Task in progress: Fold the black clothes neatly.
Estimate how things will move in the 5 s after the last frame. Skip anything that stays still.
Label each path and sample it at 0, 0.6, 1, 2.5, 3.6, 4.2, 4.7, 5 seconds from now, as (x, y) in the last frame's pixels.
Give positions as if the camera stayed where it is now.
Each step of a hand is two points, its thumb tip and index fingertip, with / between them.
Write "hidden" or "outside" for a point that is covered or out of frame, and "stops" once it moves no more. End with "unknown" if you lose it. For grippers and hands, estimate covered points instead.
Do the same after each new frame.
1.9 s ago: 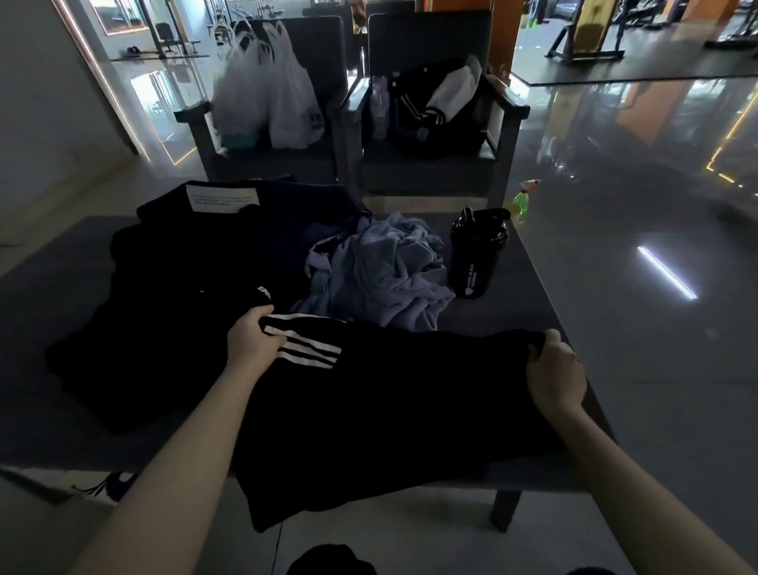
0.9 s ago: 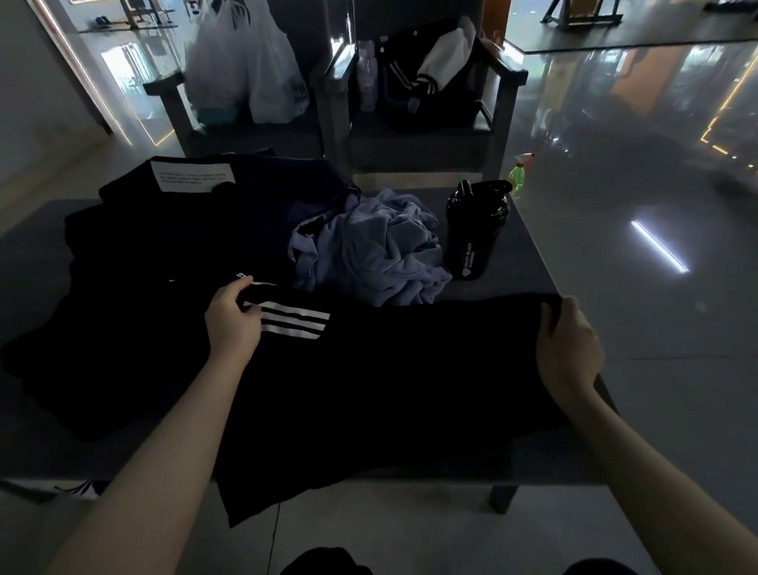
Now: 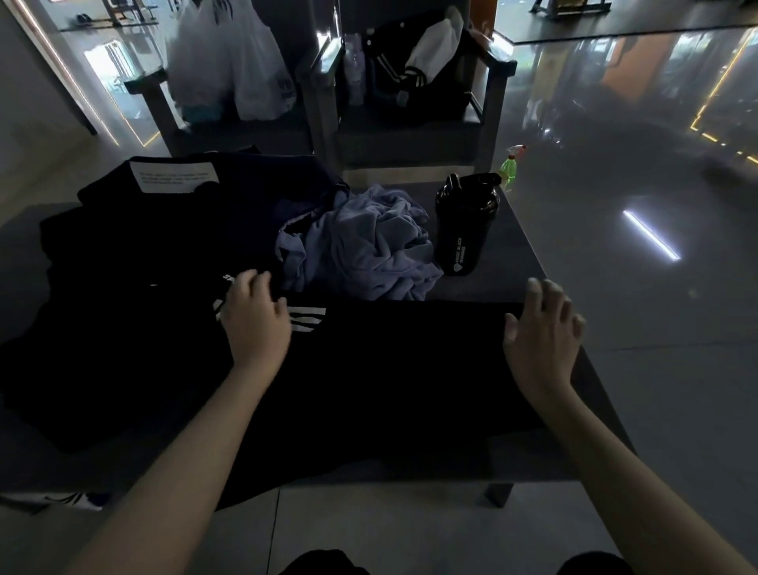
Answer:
black shorts with white stripes: (385, 385) (405, 389) (411, 391) (417, 382) (419, 392) (421, 384) (423, 387) (416, 388)
left hand: (279, 299)/(265, 277) (344, 367)/(329, 332) (335, 419)/(325, 379) (277, 402)/(259, 382) (261, 410)/(259, 402) (284, 381)/(273, 370) (355, 407)/(354, 370) (348, 410)/(348, 373)
right hand: (509, 319)/(533, 287) (470, 361)/(480, 326) (426, 433)/(424, 391) (397, 394)/(420, 423) (401, 408)/(415, 417) (408, 405)/(425, 431) (399, 423)/(412, 390) (410, 441)/(414, 410)

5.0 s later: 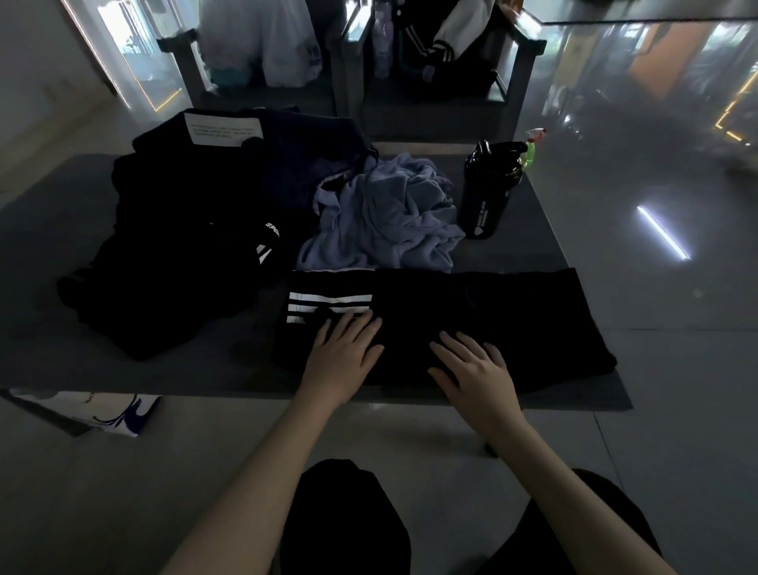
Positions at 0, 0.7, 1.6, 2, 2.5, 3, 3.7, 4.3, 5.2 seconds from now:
black shorts with white stripes: (438, 328) (446, 338) (444, 335) (408, 334) (400, 334) (399, 335) (413, 338) (428, 342) (408, 339)
left hand: (378, 343)/(377, 314) (444, 353)/(439, 318) (448, 363)/(449, 332) (449, 361)/(449, 330) (400, 352)/(388, 319) (389, 350)/(377, 320) (402, 355)/(397, 323) (444, 436)/(450, 368) (362, 394)/(373, 366)
right hand: (431, 371)/(435, 348) (567, 350)/(583, 327) (573, 335)/(576, 346) (496, 337)/(505, 319) (467, 331)/(473, 316) (440, 352)/(432, 337) (446, 345)/(459, 311) (502, 363)/(494, 337) (481, 396)/(476, 324)

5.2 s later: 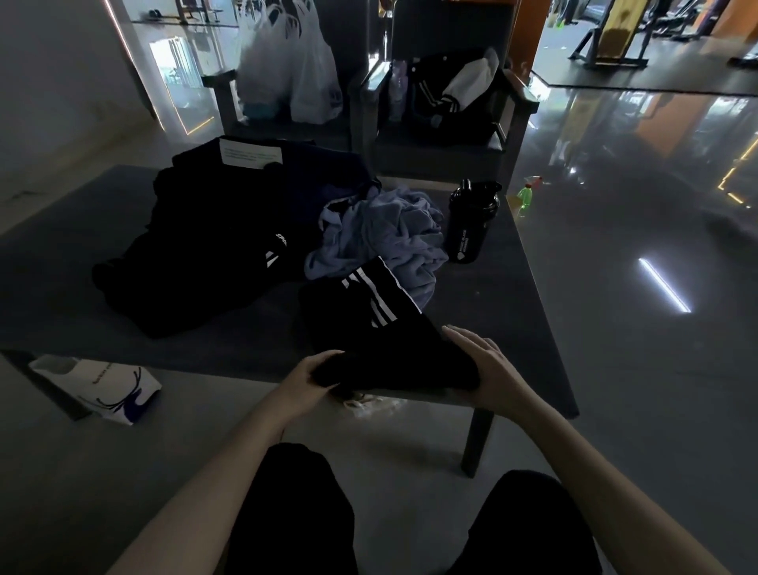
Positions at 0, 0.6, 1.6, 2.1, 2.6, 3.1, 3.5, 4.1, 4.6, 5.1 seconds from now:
black shorts with white stripes: (385, 336) (357, 321) (366, 333) (357, 334) (364, 337) (362, 340) (381, 347) (451, 331) (489, 315) (493, 302)
left hand: (341, 379)/(353, 355) (305, 321)/(310, 314) (312, 309)/(300, 297) (308, 313)/(298, 307) (314, 294)/(295, 277) (349, 332)/(344, 309) (365, 353)/(362, 330) (404, 361)/(406, 335) (410, 348)/(411, 328) (408, 356)/(409, 328)
right hand: (444, 391)/(444, 328) (402, 349)/(397, 327) (417, 310)/(417, 327) (399, 302)/(405, 288) (417, 302)/(419, 295) (374, 347)/(386, 315) (415, 349)/(414, 316) (462, 338)/(461, 313) (483, 337)/(488, 311) (486, 318)/(489, 293)

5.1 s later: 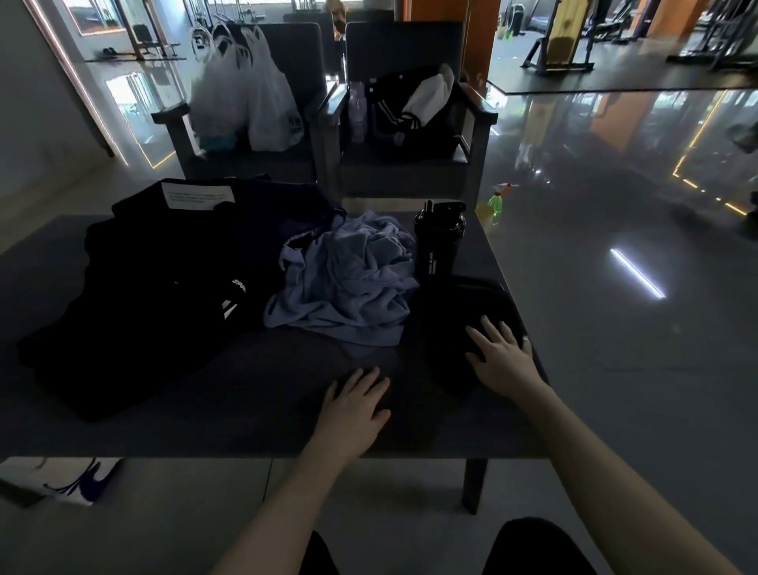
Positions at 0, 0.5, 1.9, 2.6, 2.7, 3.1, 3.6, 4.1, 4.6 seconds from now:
black T-shirt with striped sleeves: (166, 299) (166, 299) (160, 308) (195, 378) (201, 379) (216, 385) (258, 348) (238, 304) (262, 350)
left hand: (387, 406)/(387, 372) (279, 377)/(273, 351) (182, 285)/(185, 289) (257, 374)/(273, 366) (258, 391)/(278, 374) (205, 360)/(230, 338) (149, 305)/(148, 317) (126, 104)/(123, 142) (257, 187)/(260, 196)
right hand: (468, 351)/(468, 323) (349, 387)/(347, 360) (323, 388)/(325, 358) (258, 350)/(255, 367) (235, 361)/(232, 378) (245, 367)/(247, 375) (366, 264)/(363, 273) (380, 229)/(371, 239) (260, 238)/(265, 239)

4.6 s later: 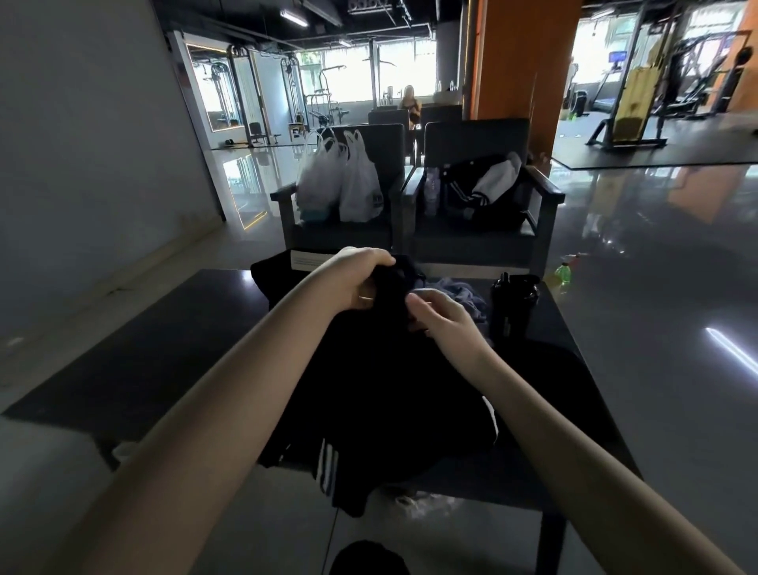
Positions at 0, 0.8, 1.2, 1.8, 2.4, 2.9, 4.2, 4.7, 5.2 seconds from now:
black T-shirt with striped sleeves: (385, 379) (447, 400) (456, 392) (468, 388) (496, 418) (518, 459) (464, 394) (470, 423) (476, 416)
left hand: (394, 263)/(396, 269) (457, 355)/(478, 320) (455, 298)/(437, 304) (391, 255)/(385, 257) (371, 239)/(379, 244) (388, 280)/(390, 293) (384, 301)/(379, 303) (423, 343)/(417, 332) (445, 367)/(425, 348)
right hand: (401, 298)/(399, 299) (464, 302)/(460, 312) (516, 323)/(517, 298) (565, 235)/(575, 273) (611, 320)/(619, 315) (661, 323)/(662, 314) (548, 311)/(550, 318) (565, 351)/(563, 350) (498, 311)/(536, 295)

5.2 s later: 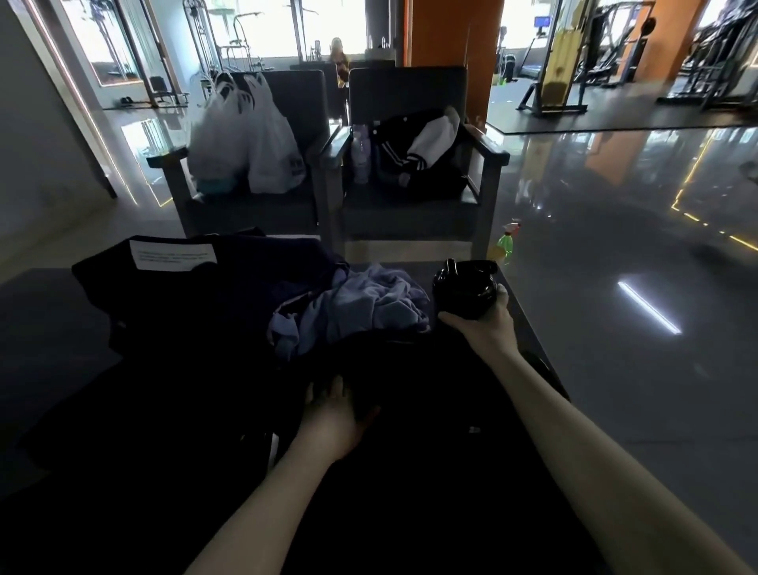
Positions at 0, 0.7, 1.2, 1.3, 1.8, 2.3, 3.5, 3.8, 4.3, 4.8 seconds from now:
black T-shirt with striped sleeves: (420, 468) (419, 456) (417, 468) (412, 467) (409, 426) (410, 469) (402, 506) (407, 507) (409, 526) (412, 506)
black shaker bottle: (464, 296) (453, 280) stops
left hand: (374, 402)/(346, 373) (375, 402)/(345, 371) (296, 359)/(293, 335) (282, 347)/(289, 339) (310, 305)/(305, 287) (349, 444)/(348, 420) outside outside outside (202, 470)/(209, 459)
right hand: (443, 315)/(491, 288) (445, 284)/(475, 277) (509, 343)/(499, 341) (526, 324)/(515, 325) (516, 289)/(510, 286) (487, 436)/(485, 407) outside outside outside (611, 433)/(606, 429)

